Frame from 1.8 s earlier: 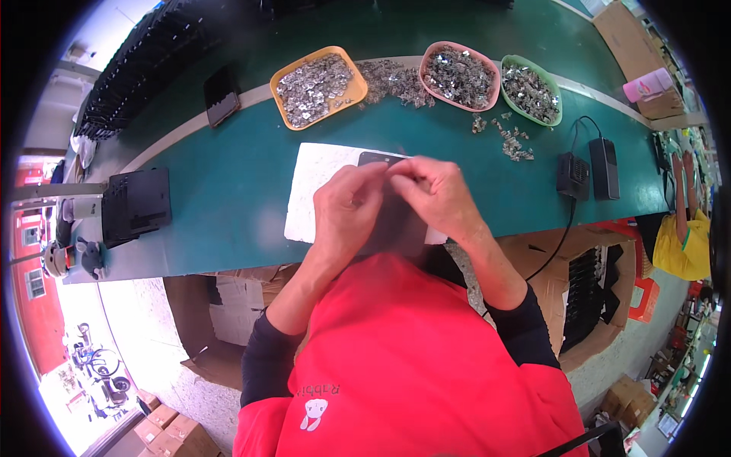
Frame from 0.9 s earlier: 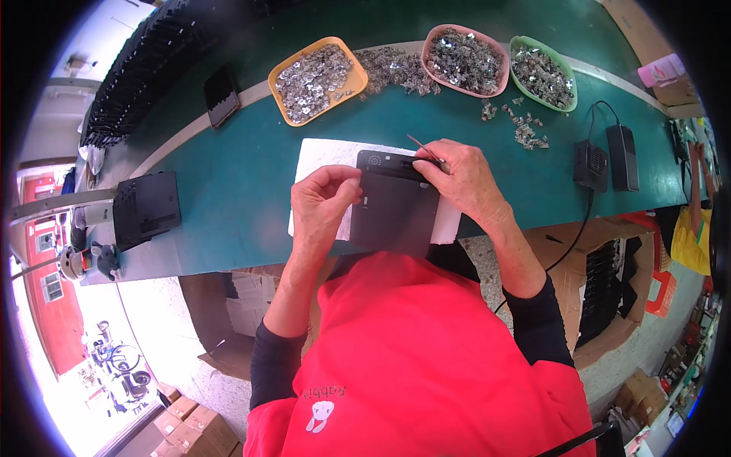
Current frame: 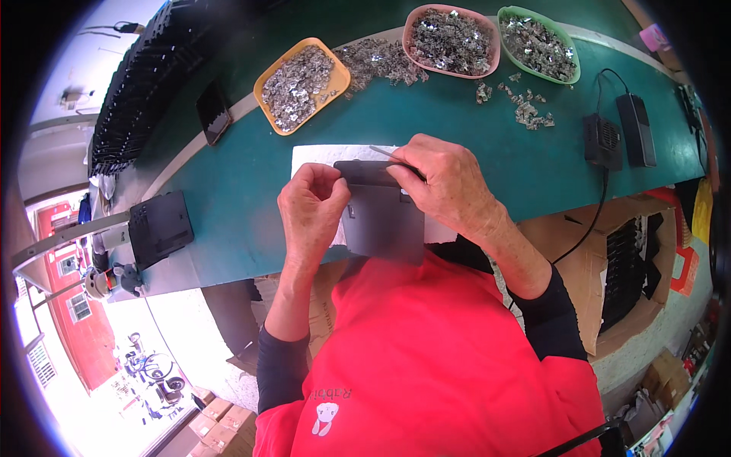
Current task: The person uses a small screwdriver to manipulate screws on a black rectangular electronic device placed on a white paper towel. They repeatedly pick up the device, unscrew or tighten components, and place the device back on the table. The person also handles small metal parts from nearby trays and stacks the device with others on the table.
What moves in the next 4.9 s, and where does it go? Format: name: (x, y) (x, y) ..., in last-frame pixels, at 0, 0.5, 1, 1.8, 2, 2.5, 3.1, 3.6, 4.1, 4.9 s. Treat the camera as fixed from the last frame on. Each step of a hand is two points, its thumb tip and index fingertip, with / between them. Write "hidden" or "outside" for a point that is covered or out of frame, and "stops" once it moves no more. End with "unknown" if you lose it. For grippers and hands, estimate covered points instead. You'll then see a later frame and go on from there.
black rectangular device panel: (383, 210) (381, 219) (381, 219) (377, 227) (375, 228) (375, 231) (381, 230) stops
small yellow-handled screwdriver: (400, 161) (393, 167) (410, 168) (383, 182) (386, 184) (386, 186) (391, 186) (397, 189) (391, 186) (392, 185)
left hand: (340, 180)/(336, 178) (343, 182)/(338, 175) (348, 181)/(352, 170) (356, 182)/(362, 170) (355, 181)/(363, 169) (359, 180)/(368, 170) (361, 181)/(369, 171) (368, 184)/(370, 171) (359, 182)/(369, 170) (356, 184)/(374, 170)
right hand: (396, 170)/(404, 169) (390, 176)/(397, 174) (398, 174)/(398, 166) (411, 182)/(392, 166) (407, 188)/(395, 177) (397, 196)/(394, 191) (400, 194)/(396, 189) (413, 196)/(404, 186) (409, 194)/(390, 181) (414, 201)/(390, 177)

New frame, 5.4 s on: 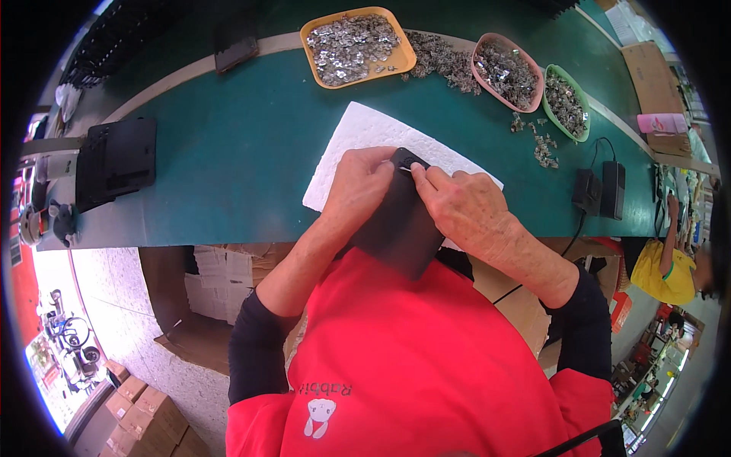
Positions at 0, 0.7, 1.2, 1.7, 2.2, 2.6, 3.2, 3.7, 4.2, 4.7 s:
black rectangular device panel: (400, 216) (397, 189) (373, 163) stops
small yellow-handled screwdriver: (421, 176) (474, 158) (448, 198) (429, 199) (429, 203) (430, 206) (466, 194) (445, 142) (447, 92) (413, 127)
left hand: (389, 164)/(405, 158) (377, 149)/(378, 125) (392, 214)/(400, 196) (398, 207)/(403, 187) (398, 205)/(403, 191) (399, 203)/(401, 179) (408, 204)/(411, 174) (403, 205)/(411, 175) (420, 202)/(418, 165) (416, 202)/(416, 168)
right hand: (439, 197)/(419, 167) (466, 166)/(464, 151) (453, 203)/(446, 197) (431, 199)/(434, 199) (433, 214)/(434, 211) (439, 211)/(435, 204) (439, 192)/(441, 174) (418, 152)/(424, 146) (424, 95)/(426, 98) (398, 126)/(413, 125)

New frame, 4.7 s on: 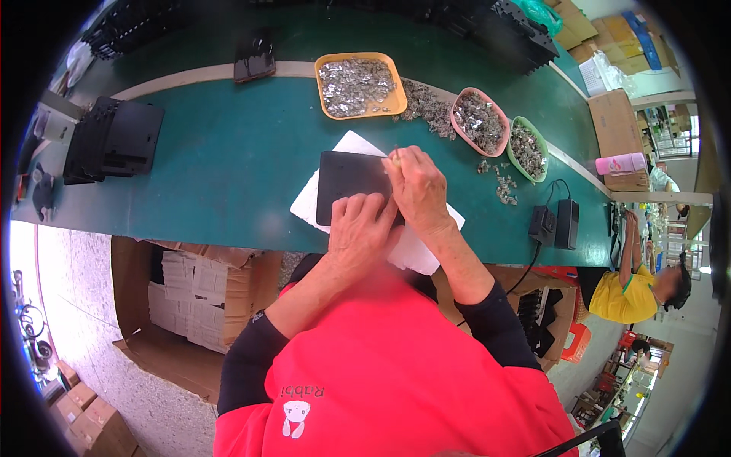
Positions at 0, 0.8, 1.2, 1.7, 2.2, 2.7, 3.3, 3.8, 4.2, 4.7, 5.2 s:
black rectangular device panel: (359, 186) (364, 180) (386, 181) (397, 167) (453, 94) (531, 36) (504, 14) (509, 18) (506, 13) hidden hidden
small yellow-handled screwdriver: (397, 161) (439, 184) (449, 187) (457, 179) (506, 124) (560, 78) (539, 37) (538, 42) (535, 39) (441, 131) (381, 165)
left hand: (392, 227)/(396, 196) (388, 217)/(392, 188) (328, 157)/(355, 150) (336, 155)/(357, 153) (375, 210)/(382, 189) (371, 215)/(381, 197) (363, 228)/(379, 209) (363, 227)/(382, 209) (368, 225)/(383, 207) (393, 218)/(399, 201) (152, 181)/(148, 179)
right hand: (385, 159)/(398, 160) (421, 181)/(419, 182) (444, 172)/(427, 176) (436, 174)/(434, 174) (490, 115)/(488, 112) (550, 59)/(549, 59) (533, 26)/(531, 29) (528, 31)/(528, 36) (525, 28)/(523, 32) (436, 111)/(423, 112) (370, 169)/(369, 166)

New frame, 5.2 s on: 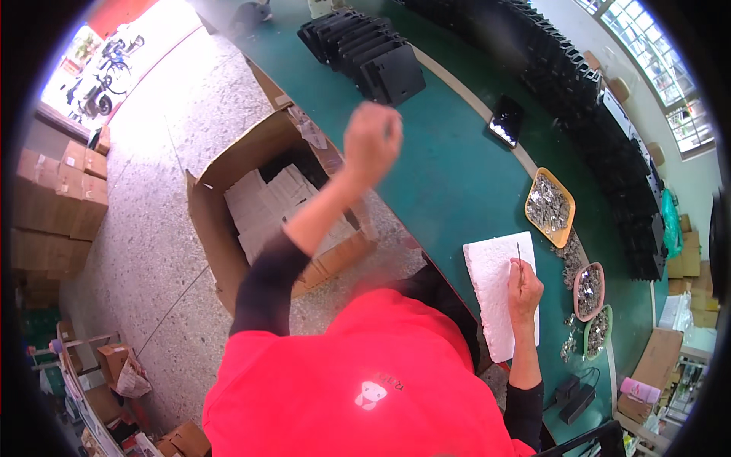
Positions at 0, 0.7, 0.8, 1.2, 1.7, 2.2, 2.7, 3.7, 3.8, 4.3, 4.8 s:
black rectangular device panel: (399, 74) (422, 87) (453, 102) (498, 301) (502, 309) (533, 302) (521, 308) (522, 304) (519, 304) stops
small yellow-handled screwdriver: (521, 268) (521, 265) (532, 275) (560, 368) (561, 362) (565, 363) (536, 331) (542, 336) (550, 308) (547, 291) (543, 291)
small metal clip: hidden hidden hidden hidden (556, 355) (564, 350) (532, 321) (528, 325) (536, 300) (536, 289) (539, 286)
left hand: (393, 122)/(393, 118) (403, 81)/(411, 71) (439, 92)/(450, 80) (518, 291)/(531, 288) (485, 362)/(518, 351) (534, 341)/(550, 336) (533, 316)/(532, 316) (510, 327)/(520, 310) (508, 314)/(528, 282) (504, 320)/(526, 283) (505, 322)/(526, 285)
right hand: (514, 265)/(513, 262) (517, 263)/(516, 257) (527, 274)/(524, 267) (558, 356)/(558, 356) (557, 359)/(560, 356) (565, 352)/(561, 351) (534, 329)/(532, 323) (529, 329)/(525, 331) (541, 302)/(536, 305) (541, 287)/(541, 290) (540, 287)/(542, 292)

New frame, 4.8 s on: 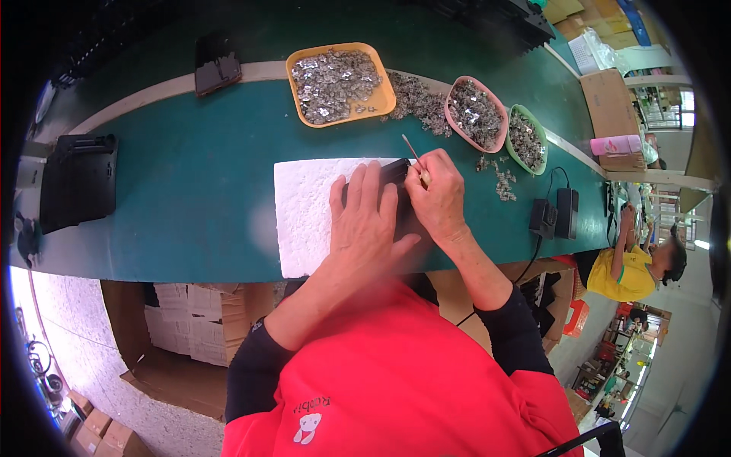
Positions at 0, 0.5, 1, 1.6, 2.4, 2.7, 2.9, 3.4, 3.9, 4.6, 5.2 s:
black rectangular device panel: (394, 213) (394, 213) (394, 212) (401, 210) (389, 218) (396, 213) (394, 213) (390, 211) (390, 214) (384, 236) (375, 235)
small yellow-handled screwdriver: (420, 168) (439, 164) (433, 156) (439, 148) (439, 159) (434, 186) (428, 192) (424, 191) (421, 191) (414, 206) (403, 200)
white foam pad: (356, 214) (356, 214) (356, 214) (356, 214) (356, 214) (356, 214) (356, 214) (356, 214) (356, 214) (354, 227) (354, 228)
left hand: (408, 237)/(392, 187) (408, 236)/(390, 185) (407, 236)/(391, 184) (424, 227)/(400, 184) (414, 230)/(393, 184) (410, 225)/(393, 172) (412, 223)/(393, 173) (411, 226)/(393, 174) (411, 226)/(394, 176) (390, 224)/(373, 191) (384, 229)/(374, 191)
right hand: (413, 167)/(420, 170) (409, 168)/(414, 166) (409, 164)/(414, 168) (423, 153)/(432, 153) (415, 158)/(419, 158) (431, 185)/(424, 172) (429, 198)/(420, 177) (429, 202)/(419, 175) (427, 213)/(422, 175) (416, 213)/(408, 193) (409, 214)/(395, 187)

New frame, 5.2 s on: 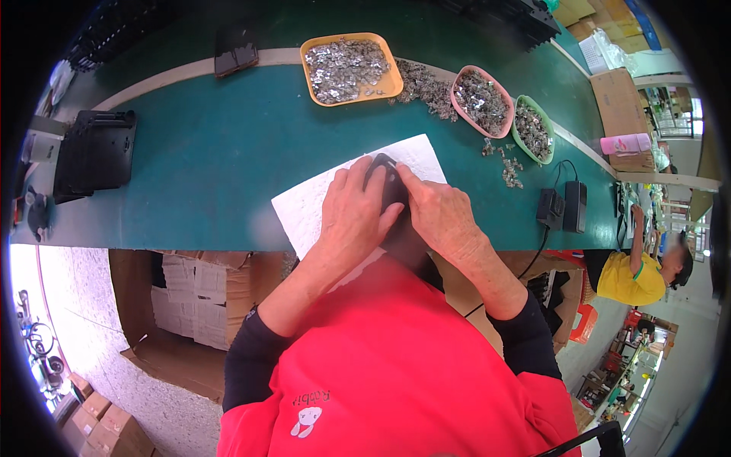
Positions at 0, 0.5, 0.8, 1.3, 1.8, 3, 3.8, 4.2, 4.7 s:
right hand: (415, 193)/(402, 167) (417, 190)/(402, 165) (414, 194)/(402, 166) (409, 199)/(407, 168) (397, 187)/(401, 181) (423, 190)/(408, 165) (419, 206)/(412, 167) (414, 204)/(411, 169) (410, 190)/(411, 180)

